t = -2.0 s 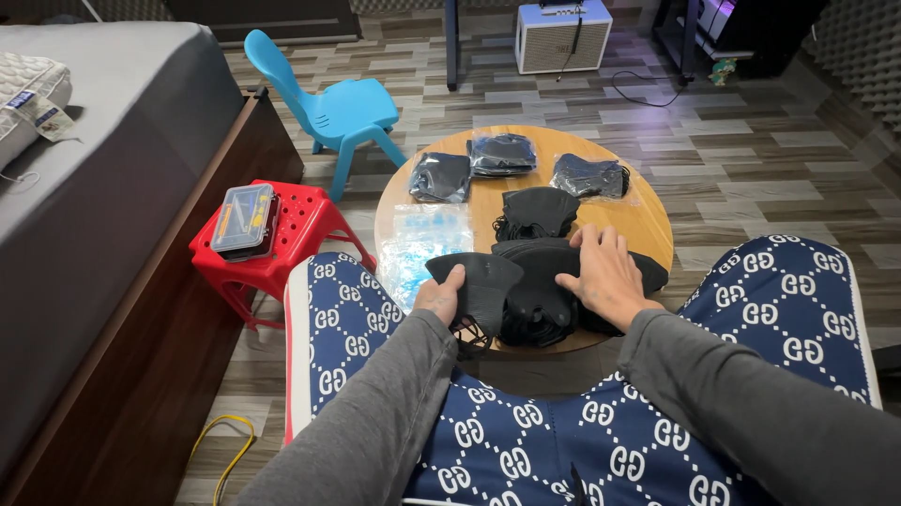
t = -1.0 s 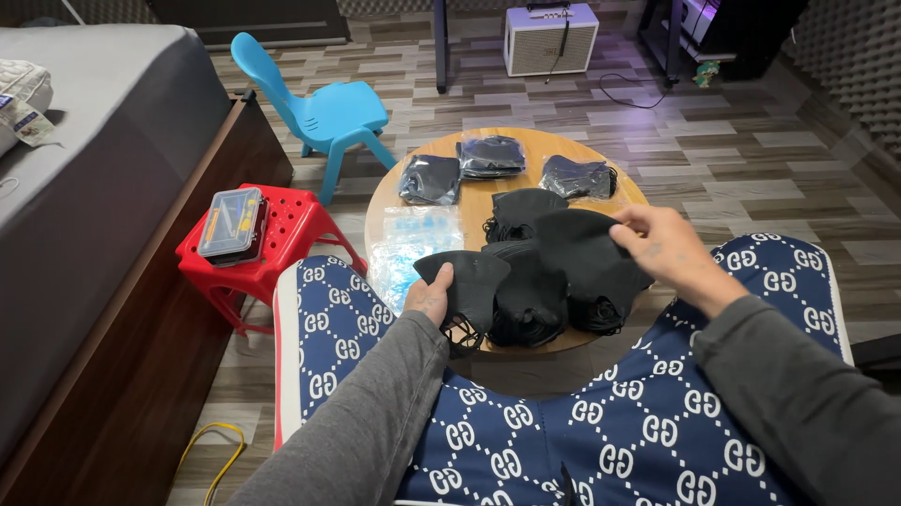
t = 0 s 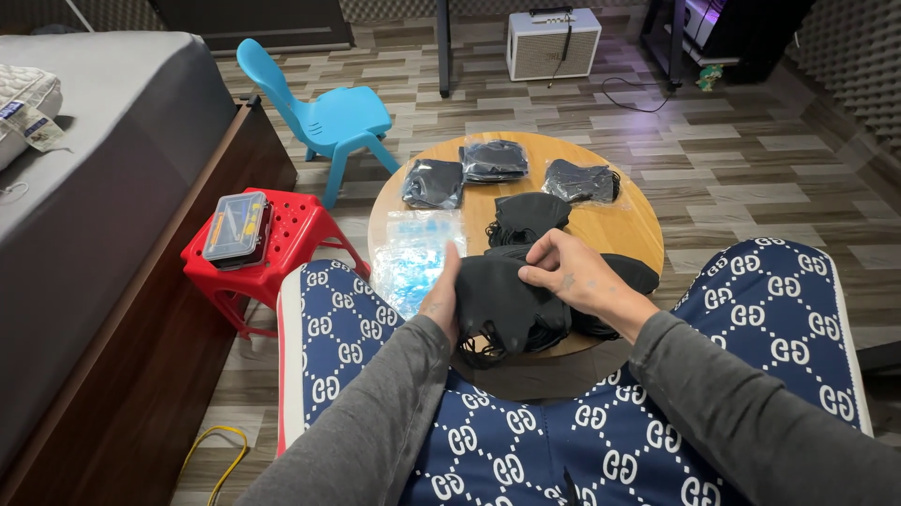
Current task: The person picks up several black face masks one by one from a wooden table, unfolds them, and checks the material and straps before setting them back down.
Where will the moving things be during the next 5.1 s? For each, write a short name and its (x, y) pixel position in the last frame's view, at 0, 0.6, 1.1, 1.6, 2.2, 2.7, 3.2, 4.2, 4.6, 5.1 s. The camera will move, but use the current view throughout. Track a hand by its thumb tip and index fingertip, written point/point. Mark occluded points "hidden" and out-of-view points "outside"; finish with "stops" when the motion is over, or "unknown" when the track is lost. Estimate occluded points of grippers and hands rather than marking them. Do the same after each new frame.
stack of black face masks: (479, 305) (500, 297) (501, 299) (479, 287) (481, 291) (480, 290) (476, 285) (482, 301) (490, 300) (500, 296)
black face mask: (503, 294) (507, 285) (506, 286) (482, 284) (484, 288) (483, 287) (479, 282) hidden hidden hidden
black face mask: hidden hidden hidden (537, 282) (537, 282) (539, 273) (574, 243) (503, 288) stops
left hand: (457, 226)/(463, 260) (456, 243)/(473, 240) (458, 241)/(474, 250) (469, 266)/(459, 281) (475, 271)/(463, 285) (477, 269)/(464, 284) (472, 266)/(460, 282) (464, 236)/(476, 261) (484, 254)/(474, 276) (454, 238)/(480, 237)
right hand: (526, 275)/(531, 263) (532, 261)/(520, 275) (529, 261)/(517, 273) (547, 267)/(551, 261) (557, 276)/(567, 249) (563, 262)/(573, 248) (611, 216)/(606, 208) (527, 269)/(533, 267) (523, 264)/(522, 271) (525, 261)/(517, 283)

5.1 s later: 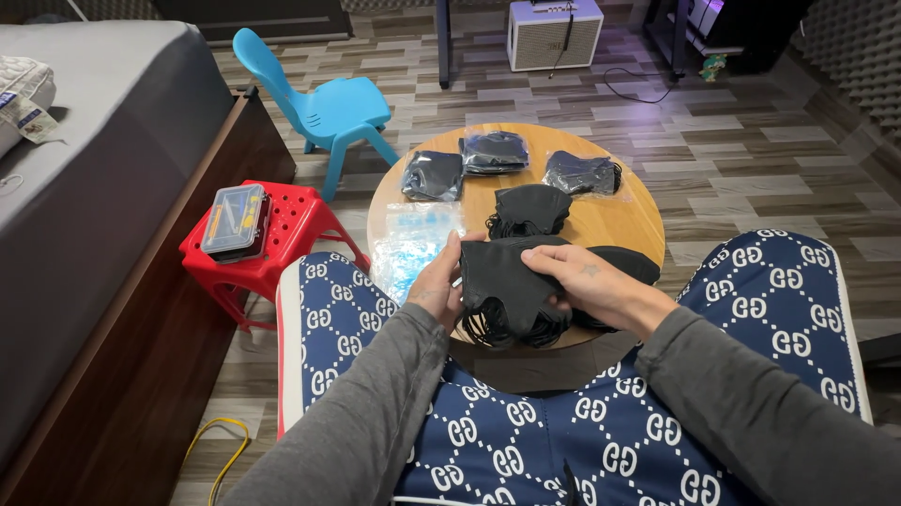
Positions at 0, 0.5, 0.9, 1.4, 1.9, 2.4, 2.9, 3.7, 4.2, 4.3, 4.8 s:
stack of black face masks: (500, 290) (496, 290) (478, 289) (478, 289) (479, 288) (474, 283) (480, 298) (490, 293) (496, 291) (496, 292) (481, 288)
black face mask: (505, 280) (502, 285) (480, 286) (480, 286) (481, 285) (477, 280) hidden hidden hidden hidden hidden
black face mask: hidden hidden (533, 272) (533, 272) (537, 262) (583, 260) (495, 285) (506, 286) (503, 284) (503, 285) (485, 285)
left hand: (453, 231)/(479, 230) (503, 246)/(486, 266) (466, 268)/(457, 281) (468, 268)/(458, 281) (472, 266)/(461, 280) (468, 260)/(457, 276) (473, 281)/(473, 281) (490, 243)/(474, 271) (452, 231)/(473, 234) (451, 232)/(473, 236) (474, 259)/(457, 280)
right hand: (524, 254)/(516, 276) (519, 258)/(515, 270) (547, 267)/(554, 247) (554, 271)/(564, 240) (561, 257)/(567, 238) (608, 246)/(604, 240) (521, 269)/(527, 264) (518, 256)/(518, 272) (520, 259)/(512, 283) (520, 259)/(511, 282) (527, 254)/(529, 256)

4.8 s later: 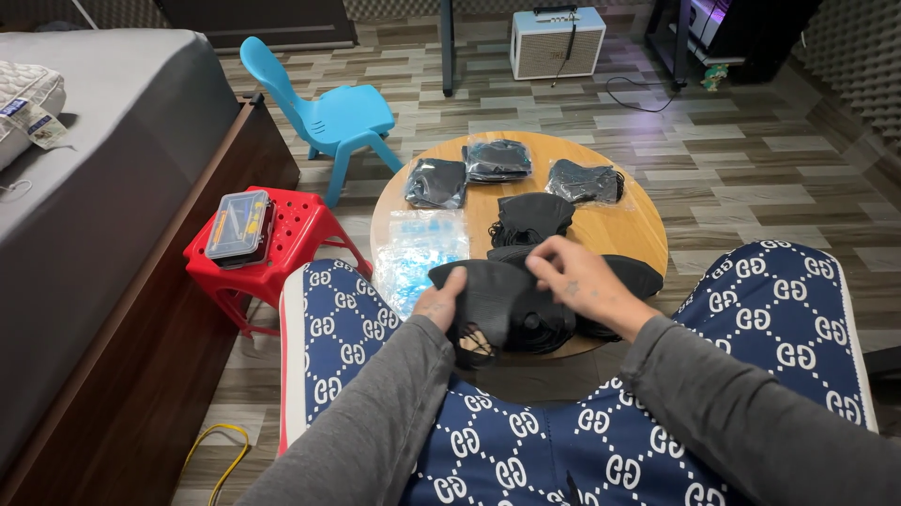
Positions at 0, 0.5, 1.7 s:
stack of black face masks: (484, 294) (478, 296) (466, 290)
left hand: (478, 266)/(460, 286) (467, 267)/(457, 287) (455, 270)/(461, 287)
right hand: (531, 261)/(533, 262) (557, 284)/(573, 254) (575, 275)/(560, 278)

